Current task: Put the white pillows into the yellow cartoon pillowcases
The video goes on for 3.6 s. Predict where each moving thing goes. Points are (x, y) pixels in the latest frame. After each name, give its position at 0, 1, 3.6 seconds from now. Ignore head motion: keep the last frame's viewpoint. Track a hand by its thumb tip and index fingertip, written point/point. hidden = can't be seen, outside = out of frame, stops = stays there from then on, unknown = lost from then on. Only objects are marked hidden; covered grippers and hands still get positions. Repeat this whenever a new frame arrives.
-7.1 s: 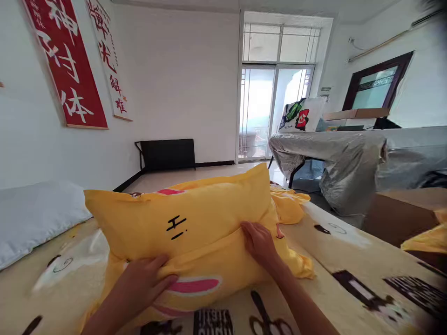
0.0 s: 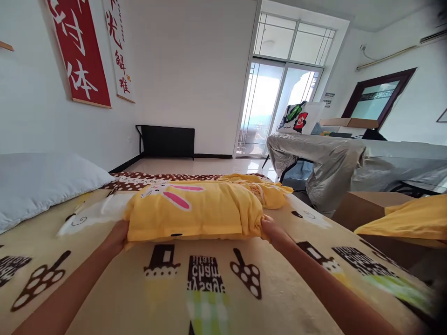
pillow in yellow rabbit pillowcase: (194, 211) (198, 259) (201, 251)
right hand: (254, 216)/(251, 219) (304, 223)/(294, 219) (192, 200)/(195, 197)

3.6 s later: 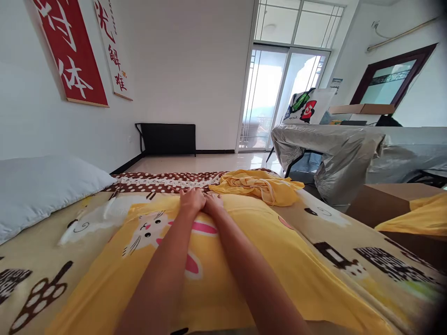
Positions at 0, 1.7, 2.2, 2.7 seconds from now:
pillow in yellow rabbit pillowcase: (210, 256) (208, 260) (204, 248) (216, 207)
left hand: (209, 200)/(205, 196) (135, 217)/(133, 221) (117, 193)/(112, 200) (26, 141)/(17, 144)
right hand: (198, 203)/(201, 199) (273, 212)/(268, 216) (278, 190)/(279, 194) (332, 143)/(321, 153)

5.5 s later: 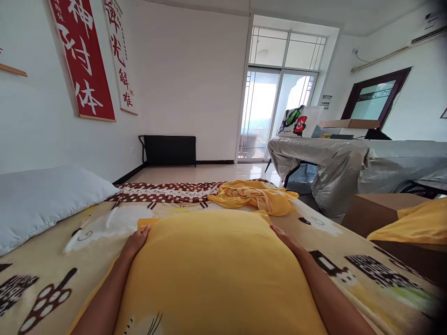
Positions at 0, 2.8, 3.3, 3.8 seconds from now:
pillow in yellow rabbit pillowcase: (213, 274) (213, 261) (209, 259) (208, 254)
left hand: (148, 226)/(149, 232) (188, 213)/(187, 217) (163, 221)/(167, 228) (152, 212)/(150, 207)
right hand: (270, 224)/(267, 226) (224, 210)/(224, 216) (248, 213)/(247, 223) (262, 203)/(259, 202)

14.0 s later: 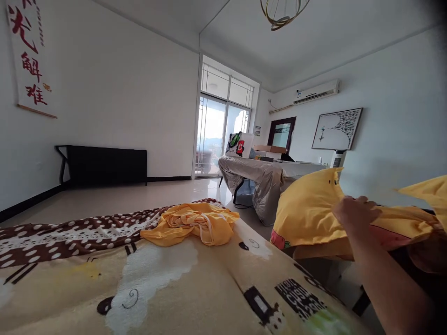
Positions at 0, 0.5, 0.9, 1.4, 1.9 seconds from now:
pillow in yellow rabbit pillowcase: (321, 212) (304, 215) stops
crumpled yellow pillowcase: (196, 226) (196, 226) (192, 228) (103, 321) outside
right hand: (340, 204)/(341, 200) (207, 243)/(202, 234) (196, 242)/(195, 243) outside unknown

